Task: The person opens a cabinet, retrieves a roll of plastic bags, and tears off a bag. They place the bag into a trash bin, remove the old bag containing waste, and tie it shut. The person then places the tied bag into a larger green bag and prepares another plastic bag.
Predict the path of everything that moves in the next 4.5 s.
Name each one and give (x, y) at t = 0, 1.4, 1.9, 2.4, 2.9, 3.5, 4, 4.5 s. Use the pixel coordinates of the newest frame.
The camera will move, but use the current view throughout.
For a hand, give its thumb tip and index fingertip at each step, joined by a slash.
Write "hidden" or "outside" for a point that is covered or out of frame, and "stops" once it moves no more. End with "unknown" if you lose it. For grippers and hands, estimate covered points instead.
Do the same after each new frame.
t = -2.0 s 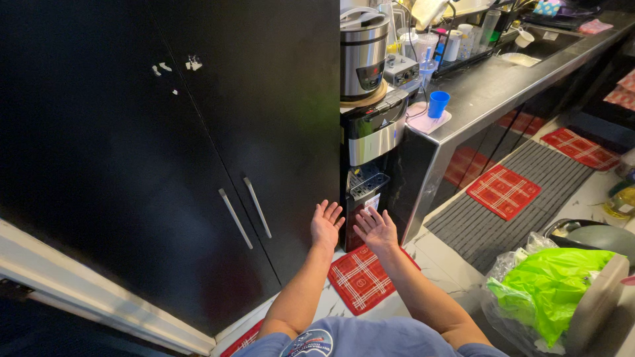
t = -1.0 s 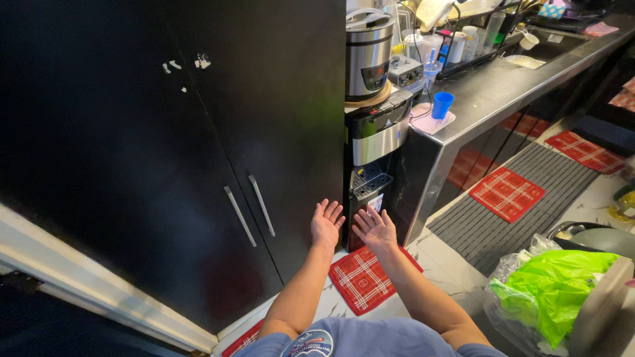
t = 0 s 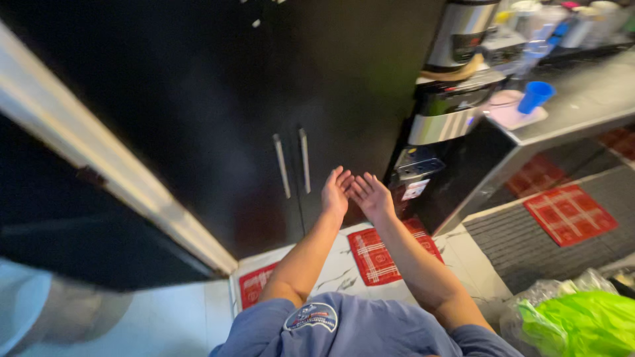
black cabinet door with silver handle: (203, 124) (224, 162) (201, 218) (122, 266) (79, 263) stops
left hand: (332, 171)/(341, 166) (280, 193)/(274, 189) (253, 259)/(225, 266) (162, 312)/(147, 316) (222, 250)/(223, 244) (206, 202)/(201, 199) (218, 194)/(204, 190) (222, 193)/(208, 184)
right hand: (376, 177)/(366, 174) (280, 189)/(284, 182) (253, 240)/(250, 246) (184, 287)/(181, 290) (228, 246)/(221, 251) (246, 202)/(237, 208) (254, 197)/(246, 203) (254, 204)/(247, 211)

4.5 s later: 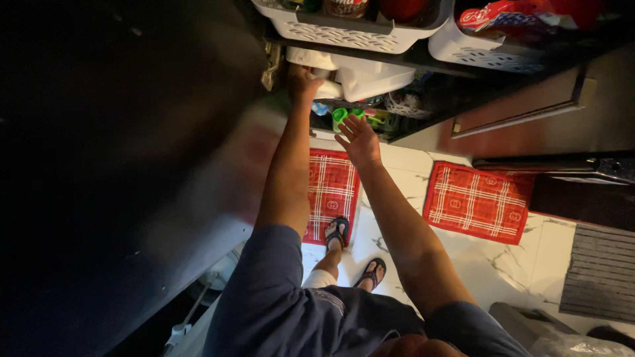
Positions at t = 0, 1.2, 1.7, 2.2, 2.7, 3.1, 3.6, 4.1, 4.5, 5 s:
black cabinet door with silver handle: (119, 159) (148, 191) (157, 141) (265, 157) (387, 61) outside (403, 3) (403, 3) hidden hidden
long roll of clear plastic bags: (319, 83) (279, 245) (238, 259) (352, 240) (497, 187) (519, 138) outside outside outside outside
short roll of clear plastic bags: (326, 91) (299, 254) (258, 265) (352, 248) (482, 204) (497, 164) (588, 225) outside outside outside
left hand: (328, 75)/(313, 48) (228, 291)/(213, 277) (128, 251)/(158, 223) (278, 256)/(278, 233) (448, 162)/(431, 159) (475, 103)/(455, 102) (563, 204)/(562, 202) outside outside outside
right hand: (365, 117)/(350, 115) (283, 240)/(280, 216) (240, 244)/(241, 224) (339, 214)/(331, 205) (484, 177)/(470, 167) (498, 140)/(486, 130) (601, 205)/(575, 189) outside outside outside

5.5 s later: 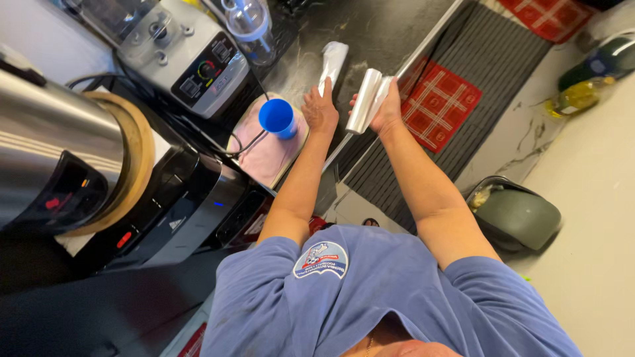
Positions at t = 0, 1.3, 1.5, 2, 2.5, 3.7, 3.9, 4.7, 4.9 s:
short roll of clear plastic bags: (364, 101) (439, 123) (459, 137) (476, 175) (493, 232) (482, 225) (486, 226) (498, 208) (491, 201)
clear plastic bag: hidden hidden (440, 122) (433, 127) (449, 171) (453, 194) (451, 188) (439, 182) (433, 186)
left hand: (327, 107)/(326, 79) (437, 117)/(431, 116) (439, 112)/(435, 110) (396, 79)/(394, 79) (413, 114)/(408, 113) (476, 189)/(469, 187) (470, 182)/(465, 180) (466, 168)/(470, 166) (479, 175)/(476, 172)
right hand: (398, 77)/(361, 83) (446, 112)/(445, 105) (469, 128)/(464, 111) (494, 164)/(488, 149) (512, 222)/(509, 211) (497, 209)/(493, 196) (498, 212)/(494, 195) (504, 194)/(497, 181) (516, 178)/(493, 171)

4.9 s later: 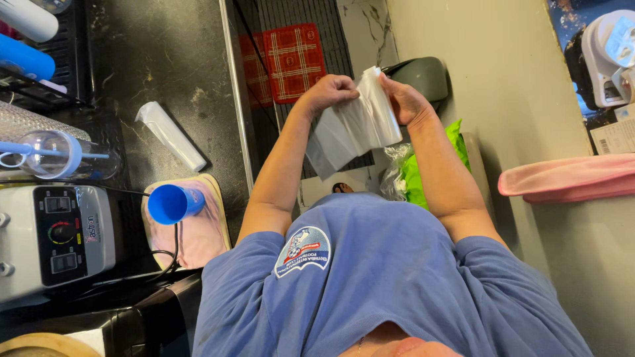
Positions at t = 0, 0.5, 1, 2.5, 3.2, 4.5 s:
short roll of clear plastic bags: (384, 105) (386, 101) (379, 105) (348, 78) (206, 117) (174, 123)
clear plastic bag: (339, 134) (346, 115) (338, 127) (327, 144) (255, 172) (305, 110)
left hand: (359, 95)/(355, 95) (336, 95)/(333, 95) (344, 96)/(344, 95) (325, 103)/(314, 101) (213, 156)/(227, 153) (271, 73)/(272, 73)
right hand: (382, 74)/(365, 84) (384, 79)/(374, 76) (372, 82)/(363, 80) (358, 34)/(350, 53) (202, 94)/(209, 98) (340, 141)/(335, 138)

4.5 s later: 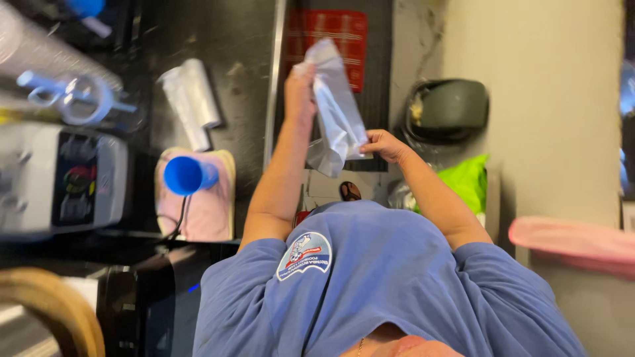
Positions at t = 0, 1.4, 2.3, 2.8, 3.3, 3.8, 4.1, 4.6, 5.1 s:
clear plastic bag: (335, 109) (414, 172) (445, 170) (443, 169) (440, 170) (440, 176) (433, 180) (428, 192) (435, 197)
left hand: (312, 65)/(312, 64) (411, 157)/(408, 155) (464, 167)/(455, 157) (461, 159)/(454, 155) (430, 137)/(425, 137) (443, 158)/(437, 154) (431, 181)/(428, 174) (440, 173)/(436, 172) (445, 187)/(442, 182)
right hand: (361, 149)/(358, 144) (453, 161)/(449, 157) (461, 151)/(468, 160) (465, 153)/(469, 161) (481, 166)/(479, 171) (465, 167)/(446, 171) (453, 170)/(448, 168) (457, 176)/(454, 179) (454, 180)/(451, 180)

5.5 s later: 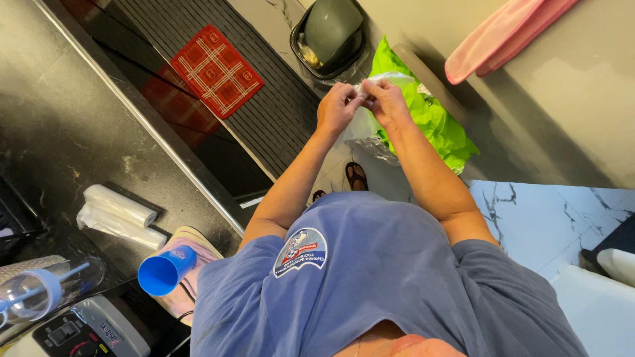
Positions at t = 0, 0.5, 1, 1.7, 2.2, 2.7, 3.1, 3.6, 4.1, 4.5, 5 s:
clear plastic bag: (365, 106) (352, 95) (350, 99) (357, 112) (356, 106) (353, 113) (355, 112) (348, 112) (352, 90) (354, 94) (344, 116)
left hand: (362, 98)/(354, 99) (321, 85)/(320, 91) (342, 101)/(321, 67) (317, 103)/(318, 102) (310, 118)/(293, 88) (312, 89)/(314, 84) (339, 117)/(325, 72) (266, 78)/(270, 75) (293, 97)/(291, 75) (296, 84)/(307, 68) (290, 122)/(288, 117)
right hand: (368, 83)/(370, 85) (380, 81)/(381, 89) (373, 109)/(372, 96) (405, 82)/(405, 89) (409, 59)/(406, 77) (401, 94)/(403, 89) (399, 80)/(396, 73) (435, 89)/(442, 92) (386, 73)/(382, 76) (389, 74)/(386, 73) (393, 106)/(393, 83)

